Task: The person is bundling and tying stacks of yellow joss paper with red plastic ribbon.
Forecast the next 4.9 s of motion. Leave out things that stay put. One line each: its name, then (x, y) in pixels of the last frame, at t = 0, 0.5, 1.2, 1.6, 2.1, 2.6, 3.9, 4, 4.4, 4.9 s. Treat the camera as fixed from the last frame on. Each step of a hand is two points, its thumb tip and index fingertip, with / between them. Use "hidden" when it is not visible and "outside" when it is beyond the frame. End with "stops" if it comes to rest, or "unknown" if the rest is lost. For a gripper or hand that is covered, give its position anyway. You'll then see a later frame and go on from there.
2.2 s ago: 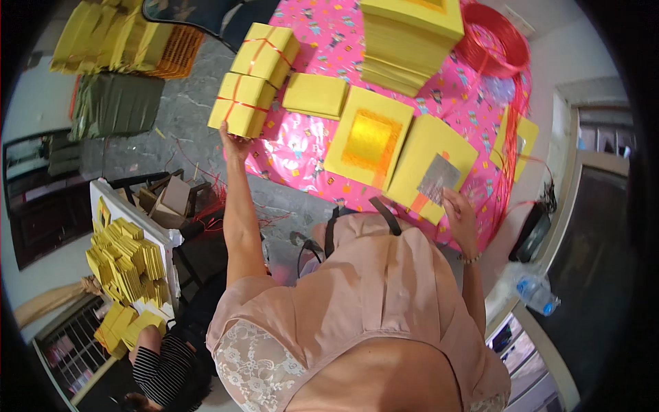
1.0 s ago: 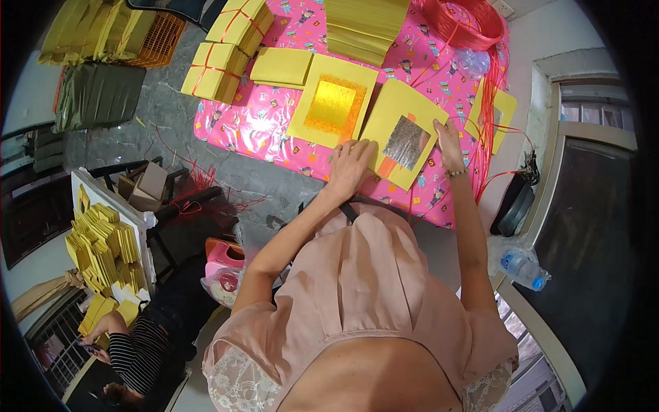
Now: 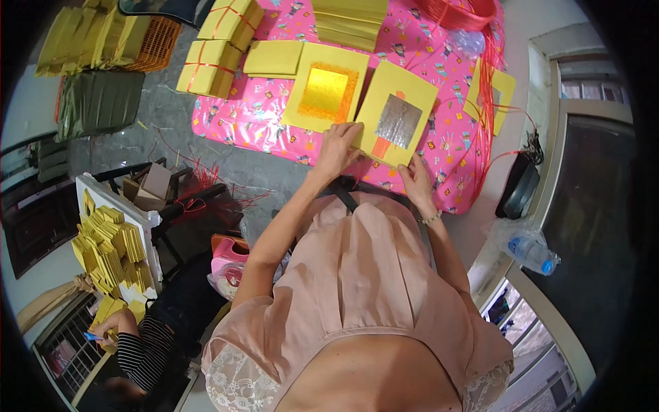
batch of yellow joss paper sheets: hidden hidden (398, 114) (399, 115) (398, 114) (401, 110) (408, 90) stops
left hand: (359, 153)/(360, 125) (365, 154)/(375, 135) (368, 150)/(370, 141) (368, 148)/(370, 142) (366, 147)/(370, 142) (374, 137)/(370, 131) (398, 130)/(412, 101) (398, 130)/(412, 101) (401, 131)/(410, 103) (398, 138)/(406, 104)
right hand: (401, 166)/(408, 149) (405, 170)/(409, 149) (411, 152)/(411, 153) (411, 152)/(411, 153) (411, 152)/(410, 154) (407, 152)/(412, 147) (405, 82)/(407, 74) (405, 82)/(407, 76) (405, 83)/(407, 74) (396, 134)/(407, 109)

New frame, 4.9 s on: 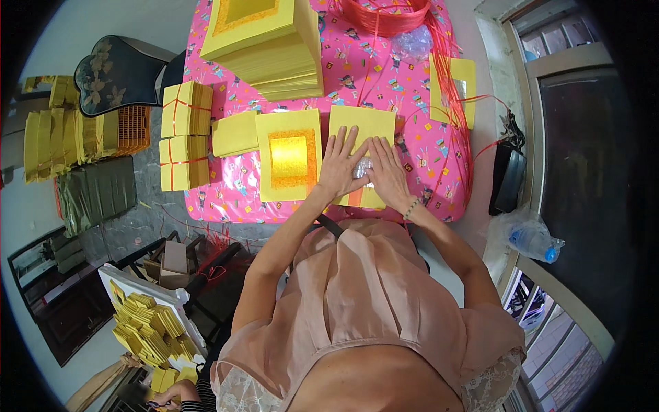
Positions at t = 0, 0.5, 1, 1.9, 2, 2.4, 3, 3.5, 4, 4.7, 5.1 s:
batch of yellow joss paper sheets: (362, 130) (363, 130) (363, 133) (371, 134) (377, 140) (426, 173) (424, 180) stops
left hand: (372, 175)/(369, 139) (366, 181)/(368, 139) (358, 183)/(354, 144) (353, 144)/(368, 124) (358, 156)/(374, 135) (336, 209)/(325, 177) (331, 204)/(325, 182) (335, 206)/(325, 180) (340, 205)/(334, 179) (345, 209)/(346, 189) (342, 206)/(346, 193)
right hand: (369, 170)/(372, 143) (365, 177)/(370, 148) (362, 179)/(365, 149) (394, 138)/(394, 131) (405, 144)/(406, 135) (441, 181)/(443, 174) (382, 193)/(392, 171) (391, 171)/(405, 149) (370, 116)/(370, 105) (375, 173)/(377, 159) (374, 208)/(377, 196)

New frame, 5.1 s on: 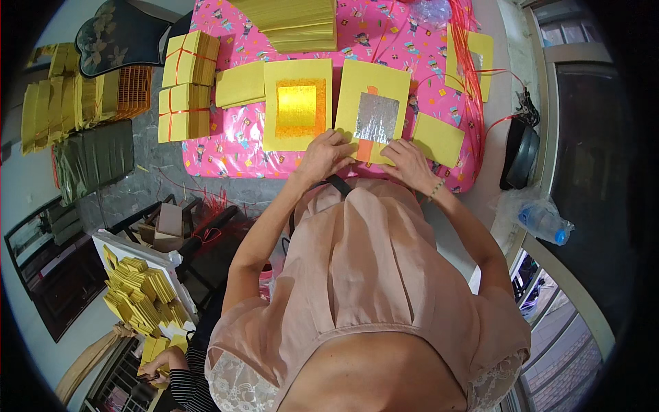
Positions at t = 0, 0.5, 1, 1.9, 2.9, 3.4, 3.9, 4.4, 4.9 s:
batch of yellow joss paper sheets: hidden (373, 109) (374, 109) (374, 109) (375, 87) stops
left hand: (349, 162)/(354, 149) (350, 157)/(351, 151) (351, 157)/(351, 151) (353, 151)/(348, 145) (384, 132)/(385, 94) (384, 130)/(383, 94) (384, 136)/(380, 100) (386, 141)/(379, 101) (384, 143)/(379, 102)
right hand: (382, 168)/(386, 155) (385, 159)/(388, 157) (385, 157)/(389, 157) (381, 162)/(386, 155) (381, 67)/(382, 58) (371, 71)/(369, 64) (371, 73)/(368, 64) (387, 104)/(384, 81) (388, 140)/(386, 111)

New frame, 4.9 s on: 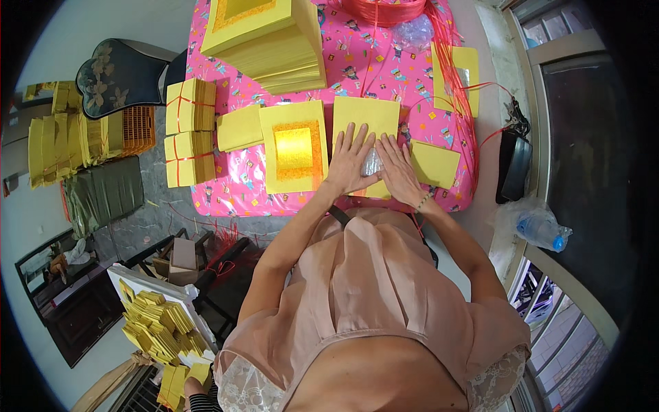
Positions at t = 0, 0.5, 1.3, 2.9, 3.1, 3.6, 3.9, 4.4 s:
batch of yellow joss paper sheets: (367, 121) (367, 120) (364, 117) (430, 161) stops
left hand: (380, 174)/(372, 134) (366, 175)/(363, 135) (337, 126)/(324, 114) (345, 188)/(355, 175) (347, 189)/(355, 176) (348, 196)/(354, 177) (349, 195)/(353, 180) (350, 190)/(348, 185)
right hand: (384, 170)/(379, 142) (376, 170)/(377, 142) (379, 142)/(378, 130) (444, 171)/(449, 168) (445, 171)/(452, 168) (405, 184)/(408, 173) (381, 197)/(381, 187) (382, 190)/(385, 188)

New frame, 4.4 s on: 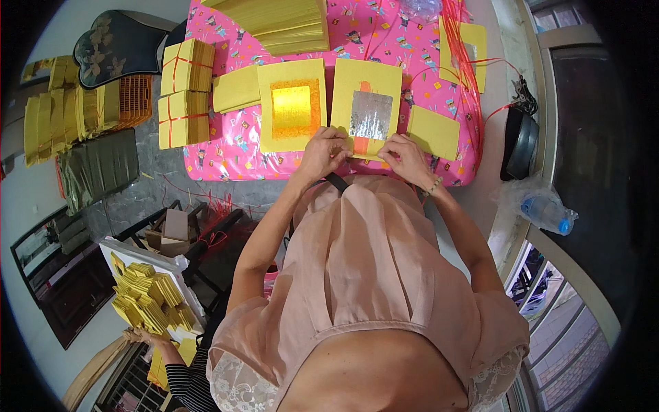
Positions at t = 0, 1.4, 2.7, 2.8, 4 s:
batch of yellow joss paper sheets: (367, 107) (368, 85) stops
left hand: (348, 155)/(346, 149) (379, 136)/(386, 104) (383, 131)/(383, 95) (384, 131)/(384, 96) (383, 145)/(378, 93)
right hand: (382, 156)/(386, 154) (390, 73)/(393, 74) (370, 69)/(369, 62) (370, 69)/(369, 62) (386, 136)/(382, 106)

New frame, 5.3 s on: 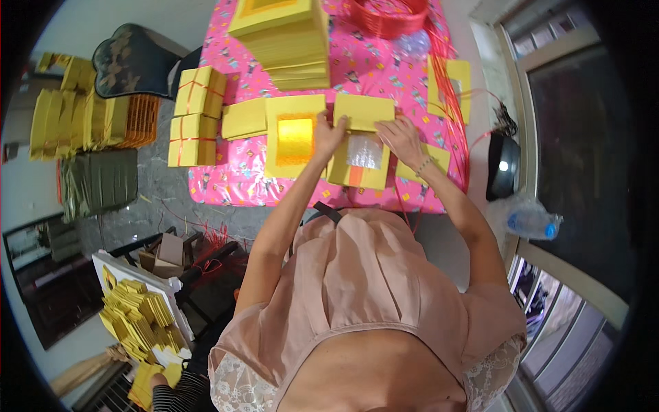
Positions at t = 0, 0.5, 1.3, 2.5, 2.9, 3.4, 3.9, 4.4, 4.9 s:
batch of yellow joss paper sheets: (364, 113) (420, 140) (423, 165) stops
batch of yellow joss paper sheets: hidden hidden hidden (365, 141) (365, 141) (366, 142) (367, 132) (367, 123) (367, 123)
left hand: (346, 119)/(331, 112) (399, 147)/(394, 127) (354, 175)/(358, 162) (345, 181)/(346, 174) (345, 182)/(346, 175) (346, 182)/(347, 176) (351, 174)/(349, 150) (373, 157)/(377, 127) (373, 154)/(377, 126)
right hand: (381, 136)/(378, 126) (436, 153)/(434, 146) (439, 176)/(450, 170) (377, 179)/(381, 179) (378, 176)/(381, 178) (379, 177)/(381, 179) (387, 149)/(391, 151) (386, 108)/(392, 108) (365, 107)/(363, 102)

